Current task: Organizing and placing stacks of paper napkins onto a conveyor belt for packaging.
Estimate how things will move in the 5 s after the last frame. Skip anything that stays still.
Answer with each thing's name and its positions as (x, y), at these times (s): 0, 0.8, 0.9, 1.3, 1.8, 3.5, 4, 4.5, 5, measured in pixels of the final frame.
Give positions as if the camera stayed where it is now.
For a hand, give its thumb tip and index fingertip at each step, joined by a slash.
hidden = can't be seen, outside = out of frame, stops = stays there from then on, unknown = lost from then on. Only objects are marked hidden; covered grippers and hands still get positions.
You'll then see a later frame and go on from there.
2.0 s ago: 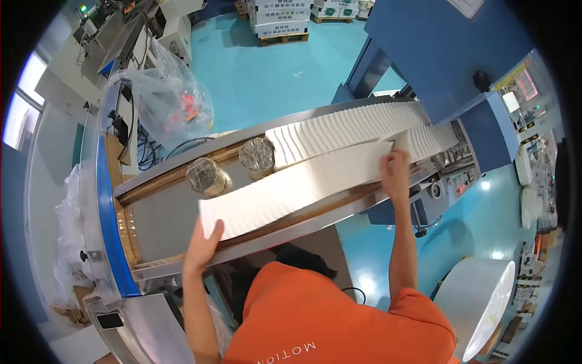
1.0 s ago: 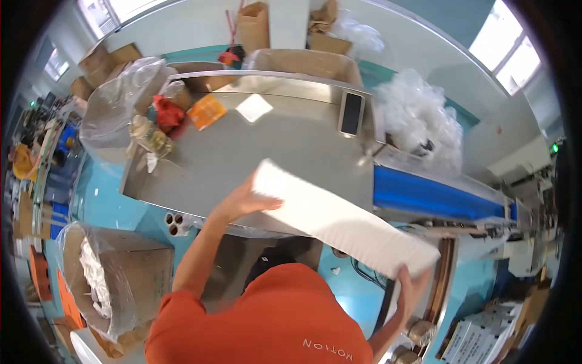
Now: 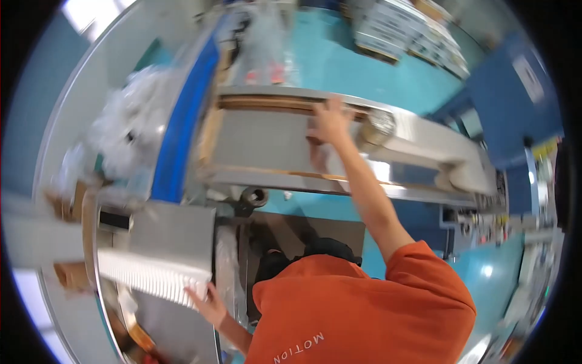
long row of folded white napkins: (155, 276) (156, 271) (155, 275) (159, 266) (158, 265) hidden (181, 286) stops
tape-wrapped cylindrical weight: (326, 127) (450, 181) (450, 181) hidden hidden hidden hidden hidden hidden
left hand: (206, 285)/(186, 287) (210, 283)/(185, 284) (193, 293)/(194, 281) (143, 287)/(135, 291) (116, 247)/(110, 258) unknown
right hand: (313, 125)/(321, 105) (377, 166)/(380, 155) (285, 224)/(279, 209) (213, 267)/(217, 268) (202, 264)/(212, 248) (168, 203)/(177, 205) (166, 215)/(176, 214) (168, 216)/(179, 215) (175, 209)/(181, 212)

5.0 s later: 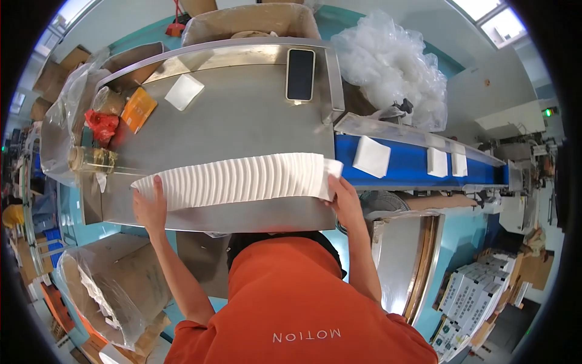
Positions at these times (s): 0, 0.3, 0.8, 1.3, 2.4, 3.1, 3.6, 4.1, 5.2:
long row of folded white napkins: (236, 180) (240, 179) (241, 179) (242, 180) (247, 181) (250, 178) (249, 179) (251, 179) (254, 177)
left hand: (157, 178)/(135, 191) (161, 179)/(138, 191) (168, 180)/(145, 191) (173, 181)/(148, 190) (184, 177)/(156, 185) unknown

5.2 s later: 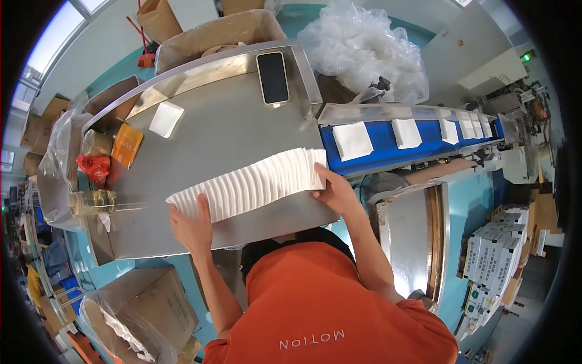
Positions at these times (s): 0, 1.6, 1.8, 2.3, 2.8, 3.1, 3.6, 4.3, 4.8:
long row of folded white napkins: (249, 186) (252, 182) (250, 181) (259, 179) (256, 180) (258, 179) (262, 179) stops
left hand: (202, 197)/(171, 204) (204, 192)/(175, 190) (206, 190)/(172, 183) (218, 190)/(182, 180) (221, 189)/(182, 180) (226, 189)/(187, 178) (228, 189)/(190, 177) (239, 189)/(196, 178) (245, 189)/(200, 177)
right hand: (316, 166)/(310, 170) (324, 167)/(318, 169) (302, 162)/(303, 163) (321, 155)/(315, 161) (313, 161)/(313, 161) (334, 159)/(327, 160) (329, 160)/(323, 161) (304, 167)/(302, 170) (320, 171)/(316, 172)

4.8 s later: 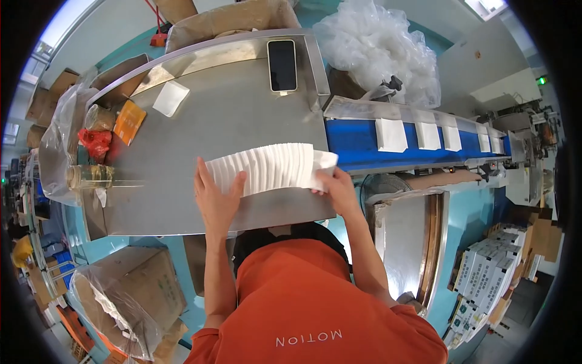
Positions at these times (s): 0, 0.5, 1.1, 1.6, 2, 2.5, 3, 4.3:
long row of folded white napkins: (264, 167) (262, 168) (267, 167) (266, 166) (270, 166) (278, 166) stops
left hand: (242, 176)/(198, 159) (246, 178)/(202, 159) (259, 178)/(215, 155) (266, 181)/(220, 154) (275, 179)/(227, 152) unknown
right hand: (321, 165)/(317, 165) (321, 165)/(315, 167) (318, 166)/(312, 167) (313, 141)/(300, 149) (320, 145)/(313, 146) (324, 155)/(321, 154) (323, 155)/(316, 156) (316, 166)/(307, 169)

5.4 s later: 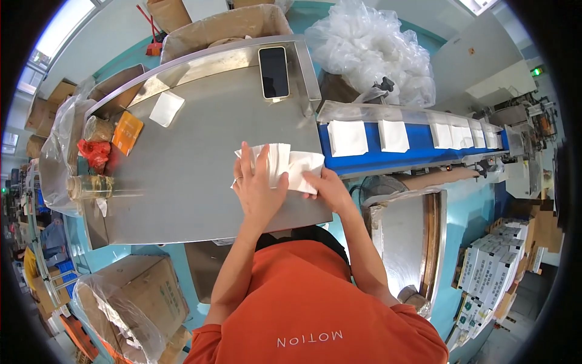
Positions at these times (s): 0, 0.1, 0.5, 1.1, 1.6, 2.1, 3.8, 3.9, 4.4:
long row of folded white napkins: (271, 167) (272, 166) (242, 164) (278, 168) (287, 166) (294, 168) (333, 138) (335, 131) hidden
left hand: (282, 177)/(267, 147) (280, 176)/(266, 147) (244, 174)/(230, 149) (280, 175)/(250, 158) (299, 180)/(265, 151) (301, 179)/(279, 155) (325, 155)/(337, 139) (326, 146)/(337, 131) (403, 307)/(417, 307)
right hand: (305, 173)/(302, 174) (312, 168)/(308, 169) (314, 161)/(310, 168) (306, 166)/(294, 172) (306, 163)/(304, 165) (307, 164)/(306, 163) (313, 215)/(311, 211) (308, 228)/(305, 223) outside

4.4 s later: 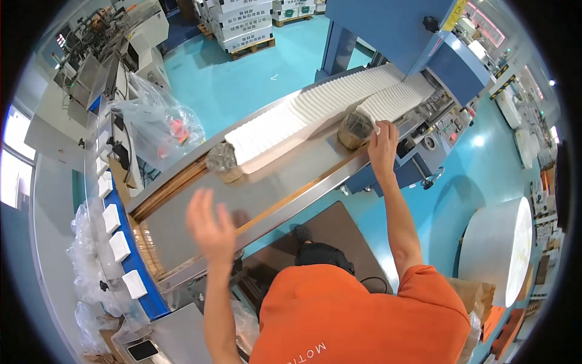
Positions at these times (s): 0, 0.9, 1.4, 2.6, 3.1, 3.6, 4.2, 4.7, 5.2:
single white paper napkin: (376, 127) (350, 124) (304, 148) (238, 220) (238, 235) (248, 238) (259, 216) (258, 188) (269, 189)
left hand: (221, 207)/(210, 191) (321, 135)/(315, 131) (287, 159)/(279, 155) (237, 242)/(207, 215) (239, 254)/(203, 229) (243, 265)/(208, 236) (213, 233)/(234, 211) (243, 194)/(259, 179) (241, 191)/(229, 180)
right hand: (375, 131)/(376, 123) (372, 123)/(377, 126) (326, 143)/(332, 142) (268, 222)/(252, 180) (268, 248)/(253, 211) (284, 248)/(269, 199) (306, 233)/(283, 172) (305, 175)/(301, 160) (301, 184)/(294, 161)

